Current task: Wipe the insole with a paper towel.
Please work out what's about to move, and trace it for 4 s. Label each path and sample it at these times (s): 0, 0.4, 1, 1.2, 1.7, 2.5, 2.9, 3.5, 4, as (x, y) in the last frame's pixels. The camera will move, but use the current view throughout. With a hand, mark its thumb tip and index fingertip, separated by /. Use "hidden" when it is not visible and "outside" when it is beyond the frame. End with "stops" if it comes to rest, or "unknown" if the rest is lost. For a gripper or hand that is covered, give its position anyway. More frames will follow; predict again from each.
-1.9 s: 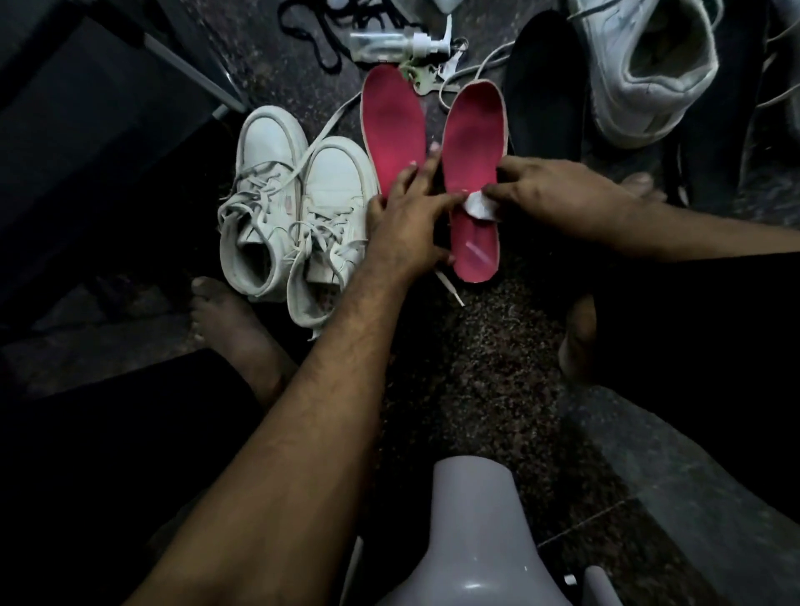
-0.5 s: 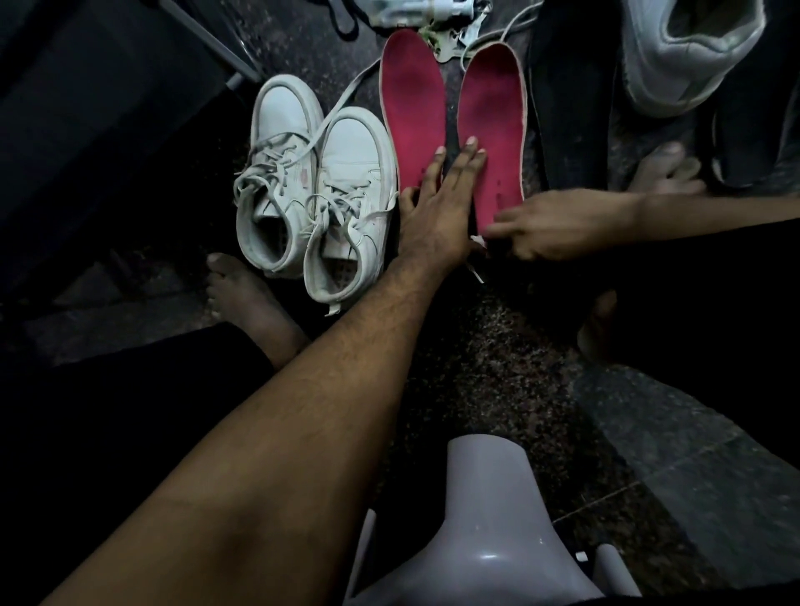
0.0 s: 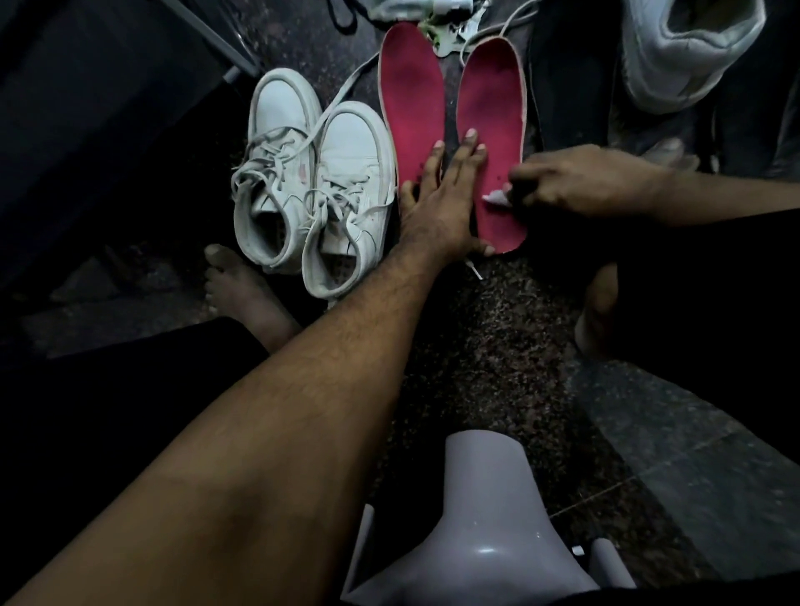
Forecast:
white paper towel: (498, 197) (477, 222) (499, 169) (489, 207) hidden hidden hidden (498, 206) (518, 224)
right hand: (513, 217)/(523, 195) (501, 239)/(515, 223) (504, 206)/(502, 189) (498, 222)/(509, 212) (517, 245)/(493, 219) (491, 253)/(489, 249) (496, 213)/(479, 202) (503, 225)/(515, 210) (532, 233)/(514, 217)

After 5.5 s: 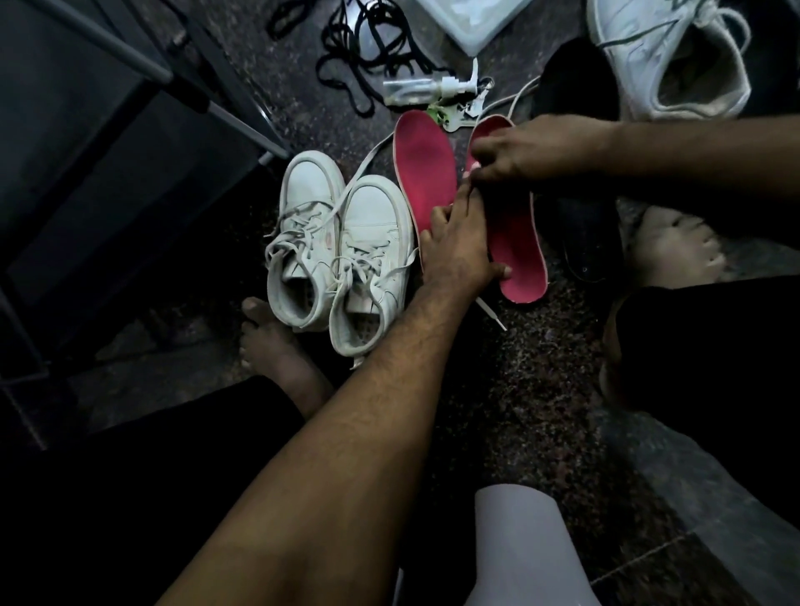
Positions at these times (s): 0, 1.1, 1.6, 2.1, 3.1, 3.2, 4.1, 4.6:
red insole: (509, 210) (504, 209) (506, 204) (510, 205) (502, 173) (505, 212) (515, 210) (511, 208)
white paper towel: (472, 170) (498, 185) (520, 201) (545, 219) (490, 204) (508, 199) (463, 170) (495, 172)
right hand: (509, 178)/(493, 171) (508, 194)/(509, 180) (521, 292)/(523, 277) (562, 240)/(539, 230) (506, 226)/(493, 215) (520, 209)/(518, 196) (487, 175)/(485, 169) (506, 182)/(513, 175)

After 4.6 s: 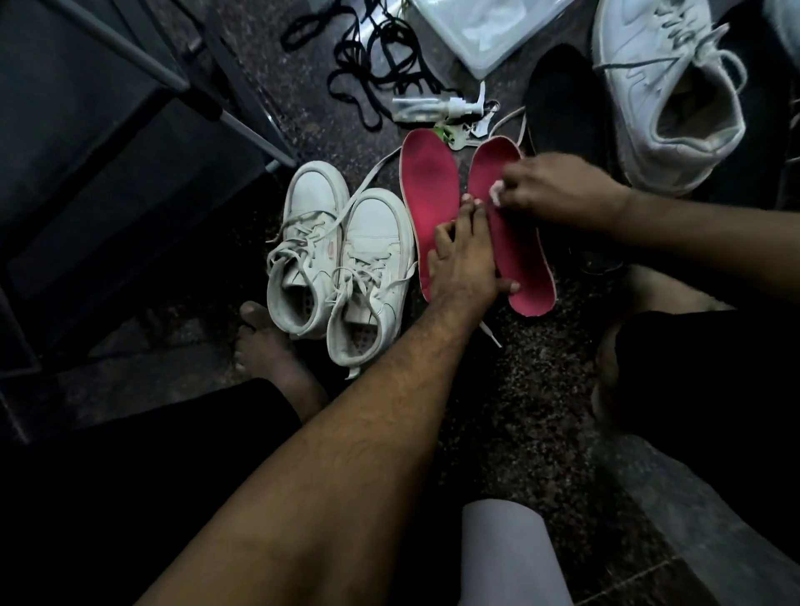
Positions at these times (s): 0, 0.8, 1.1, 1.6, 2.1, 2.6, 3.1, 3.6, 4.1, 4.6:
red insole: (511, 227) (513, 224) (514, 221) (519, 187) (537, 171) (549, 152) (541, 170) stops
red insole: (431, 205) (431, 205) (431, 205) (431, 205) (434, 186) (475, 227) (468, 207) (474, 219) stops
white paper towel: (498, 192) (536, 218) (551, 224) (563, 211) (548, 193) (528, 215) (505, 249) (483, 281) (485, 281) hidden
left hand: (518, 288)/(475, 200) (520, 288)/(475, 200) (524, 280)/(479, 205) (546, 238)/(497, 178) (474, 229)/(433, 200) (476, 264)/(461, 223) (465, 252)/(469, 212) (483, 284)/(467, 208) stops
right hand: (508, 203)/(515, 196) (544, 225)/(558, 211) (534, 222)/(551, 227) (554, 227)/(550, 207) (534, 199)/(547, 177) (538, 232)/(524, 212) (479, 264)/(461, 240) (499, 293)/(486, 284) (499, 297)/(495, 292) (496, 256)/(485, 243)

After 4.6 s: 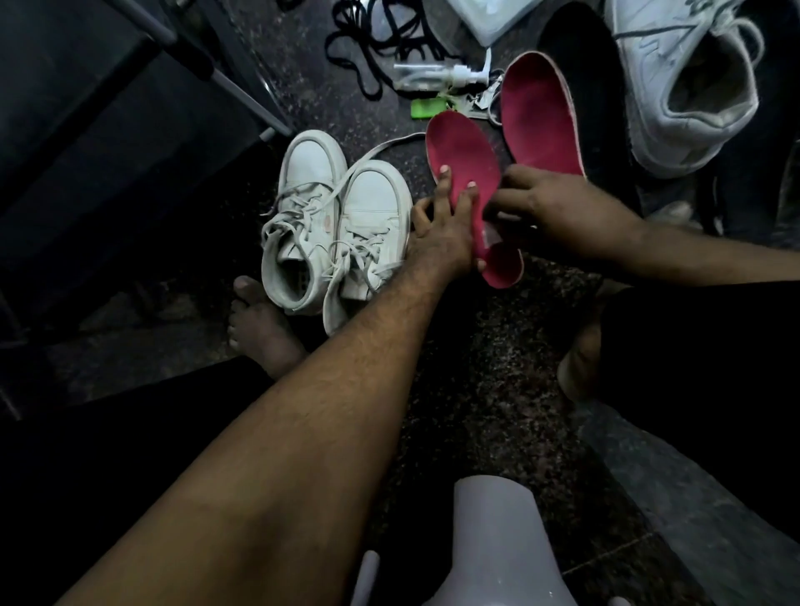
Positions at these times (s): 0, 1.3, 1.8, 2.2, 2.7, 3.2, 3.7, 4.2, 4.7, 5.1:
red insole: (475, 191) (478, 192) (477, 193) (478, 193) (476, 188) (482, 197) (486, 219) (490, 230) (490, 242) (491, 231)
white paper towel: hidden (496, 240) (489, 266) (506, 261) hidden hidden hidden (496, 168) hidden hidden
left hand: (482, 262)/(471, 182) (482, 261)/(473, 183) (484, 266)/(474, 183) (481, 265)/(471, 182) (485, 263)/(475, 182) (484, 264)/(477, 197) (482, 288)/(457, 196) (489, 299)/(454, 190) stops
right hand: (497, 233)/(487, 219) (505, 240)/(508, 214) (497, 270)/(497, 248) (505, 264)/(509, 245) (489, 268)/(479, 246) (500, 229)/(482, 215) (501, 288)/(490, 276) (497, 185)/(501, 171) (481, 236)/(466, 224) (484, 211)/(469, 192)

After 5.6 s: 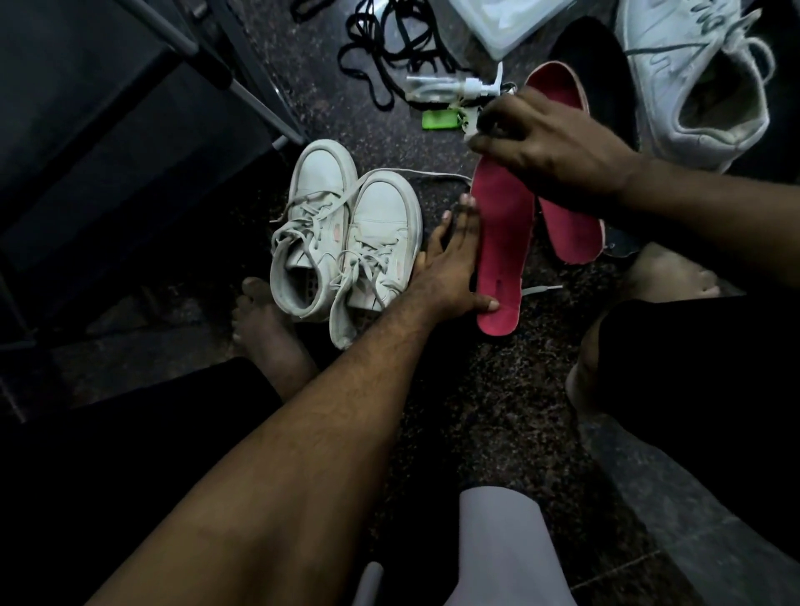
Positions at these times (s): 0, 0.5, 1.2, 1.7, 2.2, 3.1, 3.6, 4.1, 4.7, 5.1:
red insole: (502, 242) (501, 243) (506, 243) (506, 243) (506, 231) (508, 184) (508, 187) (508, 186) (500, 196) (499, 199)
white paper towel: hidden hidden (461, 204) (512, 176) (491, 245) (492, 259) (493, 267) (503, 237) (503, 229) (524, 182)
left hand: (496, 310)/(470, 202) (497, 308)/(472, 204) (499, 309)/(477, 213) (504, 311)/(478, 203) (504, 308)/(478, 201) (489, 269)/(492, 201) (493, 277)/(494, 194) (502, 271)/(493, 193) (500, 257)/(483, 205) (497, 264)/(483, 207)
right hand: (502, 145)/(478, 131) (497, 213)/(480, 196) (490, 214)/(480, 209) (514, 208)/(516, 199) (499, 270)/(497, 252) (513, 245)/(494, 234) (503, 288)/(490, 280) (520, 251)/(506, 244) (515, 249)/(510, 240) (539, 204)/(519, 186)

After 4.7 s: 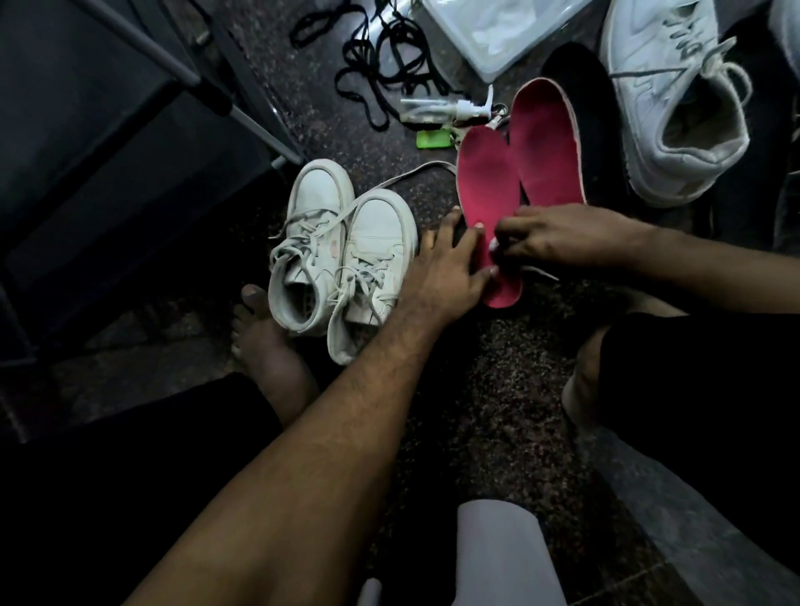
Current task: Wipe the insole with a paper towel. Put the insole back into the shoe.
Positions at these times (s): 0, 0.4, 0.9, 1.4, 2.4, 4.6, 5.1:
red insole: (549, 165) (549, 165) (549, 165) (549, 165) (549, 165) (375, 196) (371, 280)
red insole: (492, 212) (492, 215) (487, 216) (483, 183) (498, 232) stops
white paper towel: (495, 245) (514, 200) (503, 215) (535, 223) (495, 296) (467, 293) (467, 293)
white high-top sneaker: (309, 246) (309, 246) (309, 246) (309, 246) (309, 246) (304, 245) (304, 267)
white high-top sneaker: (372, 272) (372, 272) (372, 272) (372, 272) (372, 272) (372, 267) (380, 315)
left hand: (493, 272)/(476, 221) (491, 279)/(476, 223) (500, 255)/(479, 234) (521, 226)/(510, 193) (481, 266)/(478, 268) (357, 285)/(344, 270) (366, 343)/(348, 324)
right hand: (508, 265)/(503, 255) (530, 221)/(510, 204) (529, 245)/(500, 216) (549, 240)/(539, 229) (529, 240)/(522, 221) (404, 187)/(387, 162) (408, 267)/(392, 242)

